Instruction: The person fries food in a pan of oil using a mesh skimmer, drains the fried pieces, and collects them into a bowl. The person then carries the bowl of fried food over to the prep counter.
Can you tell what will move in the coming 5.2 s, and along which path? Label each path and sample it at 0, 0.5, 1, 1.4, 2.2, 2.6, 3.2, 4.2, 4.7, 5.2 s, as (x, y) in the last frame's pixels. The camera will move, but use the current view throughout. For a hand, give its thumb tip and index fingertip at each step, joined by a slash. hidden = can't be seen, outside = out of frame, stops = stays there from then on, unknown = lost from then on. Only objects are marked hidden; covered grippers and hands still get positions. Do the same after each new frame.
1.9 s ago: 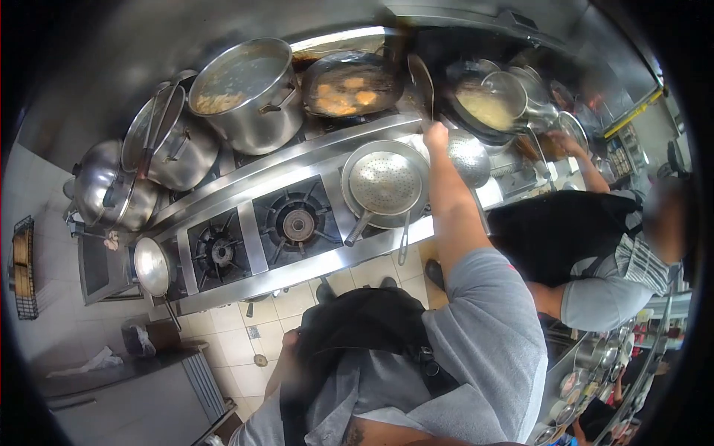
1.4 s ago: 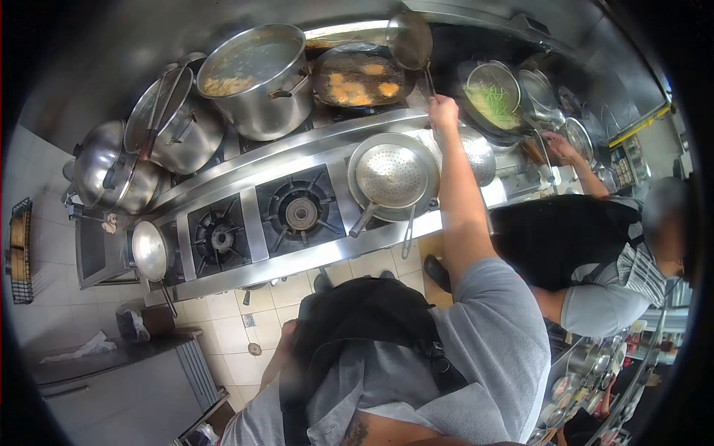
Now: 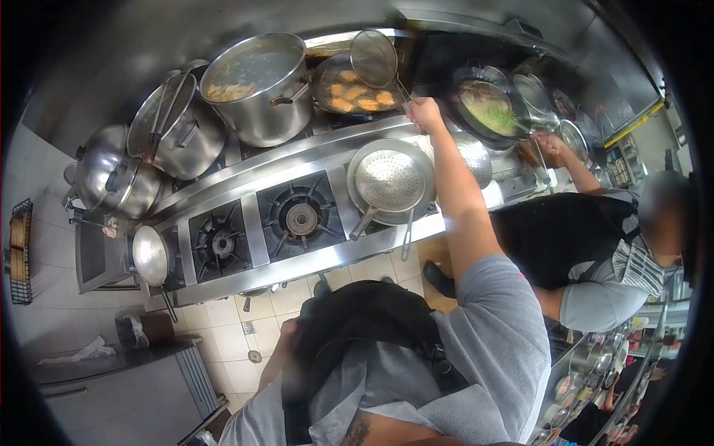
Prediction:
long-handled wire mesh skimmer: (374, 59) (384, 60) (374, 75) (359, 75) (342, 89) (345, 84) (410, 80) (404, 58) (390, 68) (388, 62)
left hand: (303, 325)/(300, 325) (303, 322)/(301, 319) (299, 326)/(301, 326) (299, 315)/(302, 319) (301, 322)/(305, 325) (310, 351)/(314, 353) (290, 293)/(293, 306) (311, 265)/(316, 269) (248, 234)/(249, 232) (205, 214)/(206, 210)
right hand: (410, 105)/(409, 111) (412, 104)/(413, 110) (413, 125)/(410, 129) (409, 133)/(407, 135) (397, 129)/(398, 121) (401, 120)/(403, 116) (434, 128)/(438, 125) (435, 115)/(436, 117) (419, 109)/(420, 105) (413, 125)/(418, 119)

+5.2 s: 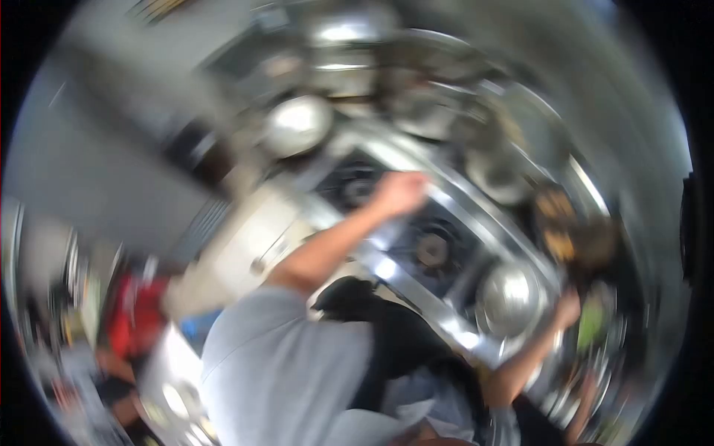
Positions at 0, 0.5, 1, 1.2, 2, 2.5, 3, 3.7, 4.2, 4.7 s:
long-handled wire mesh skimmer: (597, 242) (595, 234) (594, 225) (593, 231) (590, 251) (573, 226) (577, 232) (589, 241) (606, 243) (576, 241)
golden fried food pieces: (554, 225) (554, 225) (554, 225) (554, 225) (554, 225) (567, 217) (571, 232) (580, 252) stops
left hand: (424, 189)/(426, 185) (442, 295)/(440, 293) (452, 318)/(445, 313) (456, 317)/(456, 312) (466, 316)/(452, 319) (464, 315)/(452, 315) (472, 314)/(454, 318) (461, 328)/(450, 327) (441, 341)/(443, 336) (439, 337)/(442, 327)
right hand: (565, 293)/(569, 292) (564, 274)/(566, 274) (571, 268)/(573, 269) (567, 273)/(569, 274) (567, 279)/(562, 282) (559, 271)/(555, 275) (565, 288)/(560, 288) (566, 304)/(564, 301) (582, 294)/(581, 293) (568, 288)/(563, 291)

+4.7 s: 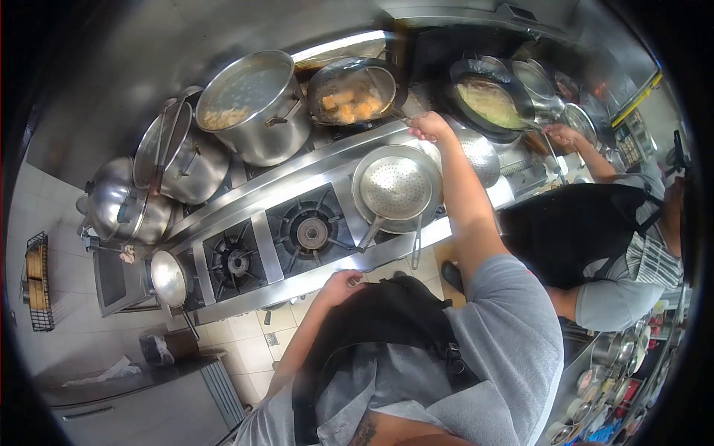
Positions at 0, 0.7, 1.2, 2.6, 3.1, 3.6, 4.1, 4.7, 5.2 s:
long-handled wire mesh skimmer: (363, 94) (348, 89) (358, 73) (391, 49) (354, 92) (348, 95) (346, 90) (341, 93) (346, 89)
golden fried food pieces: (351, 105) (340, 106) (339, 102) (348, 97) (337, 101) (336, 103) stops
right hand: (410, 123)/(410, 130) (405, 124)/(405, 131) (401, 121)/(403, 123) (431, 106)/(432, 108) (407, 118)/(407, 126) (403, 129)/(402, 133) (399, 126)/(400, 132) (401, 126)/(400, 127) (396, 124)/(397, 124)

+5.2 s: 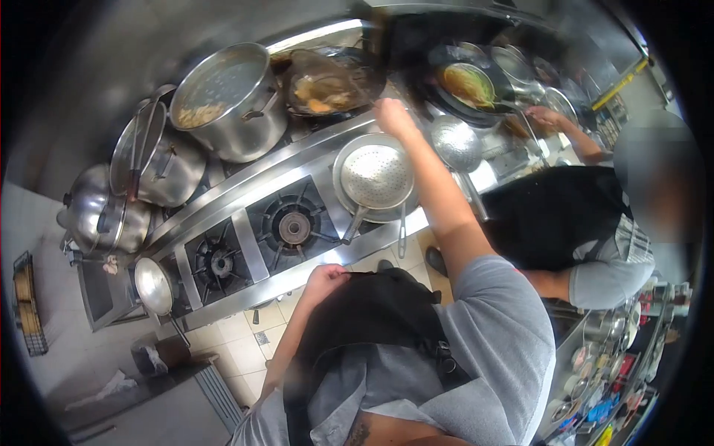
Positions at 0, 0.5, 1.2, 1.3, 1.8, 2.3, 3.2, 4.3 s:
long-handled wire mesh skimmer: (324, 78) (349, 71) (325, 80) (327, 80) (325, 74) (327, 72) (334, 86) (340, 66)
right hand: (376, 112)/(377, 112) (392, 97)/(394, 106) (385, 109)/(383, 114) (388, 110)/(385, 114) (386, 108)/(386, 110) (384, 113)/(384, 114) (380, 112)/(381, 119) (386, 103)/(390, 111)

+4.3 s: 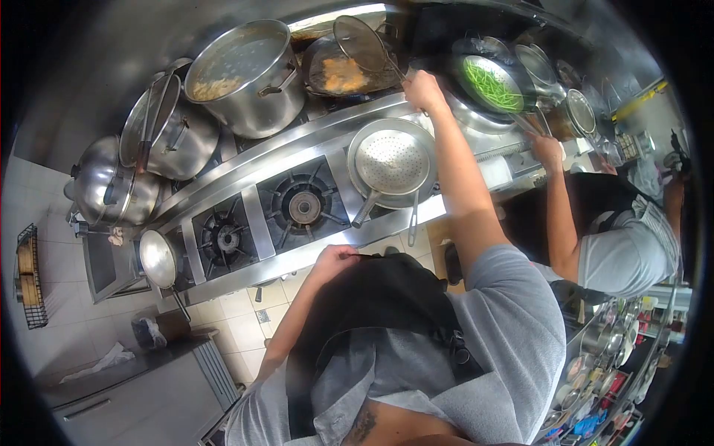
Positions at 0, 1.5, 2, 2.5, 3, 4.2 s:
long-handled wire mesh skimmer: (360, 45) (354, 59) (352, 57) (349, 54) (356, 44) (345, 60)
golden fried food pieces: (343, 75) (343, 59) (346, 68) (341, 73) (341, 73) (335, 72)
right hand: (405, 85)/(408, 92) (391, 88)/(390, 94) (402, 91)/(402, 98) (406, 92)/(409, 96) (412, 91)/(412, 92) (404, 93)/(403, 99)

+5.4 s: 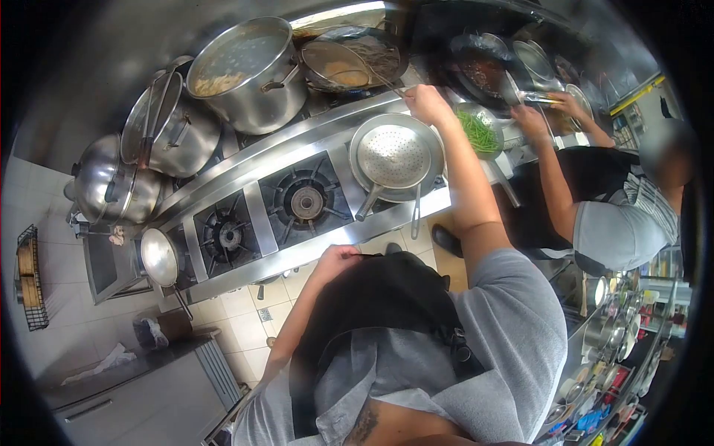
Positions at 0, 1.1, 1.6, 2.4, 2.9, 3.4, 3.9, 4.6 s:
long-handled wire mesh skimmer: (337, 66) (397, 33) (397, 31) (363, 56) (355, 46) (372, 55) (398, 162) (374, 313)
golden fried food pieces: (340, 72) (340, 72) (340, 72) (356, 46) (356, 42) (370, 51) (395, 150) (399, 174)
left hand: (359, 261)/(360, 261) (363, 257)/(364, 257) (361, 256)/(361, 256) (359, 257)/(360, 256) (357, 257)/(357, 257) (372, 256)/(372, 256) (364, 276)/(359, 279) (375, 310)/(371, 303)
right hand: (408, 103)/(407, 102) (432, 77)/(433, 85) (431, 74)/(431, 83) (388, 83)/(387, 86) (378, 89)/(376, 95) (393, 109)/(390, 117) (423, 223)/(418, 233) (369, 350)/(380, 342)

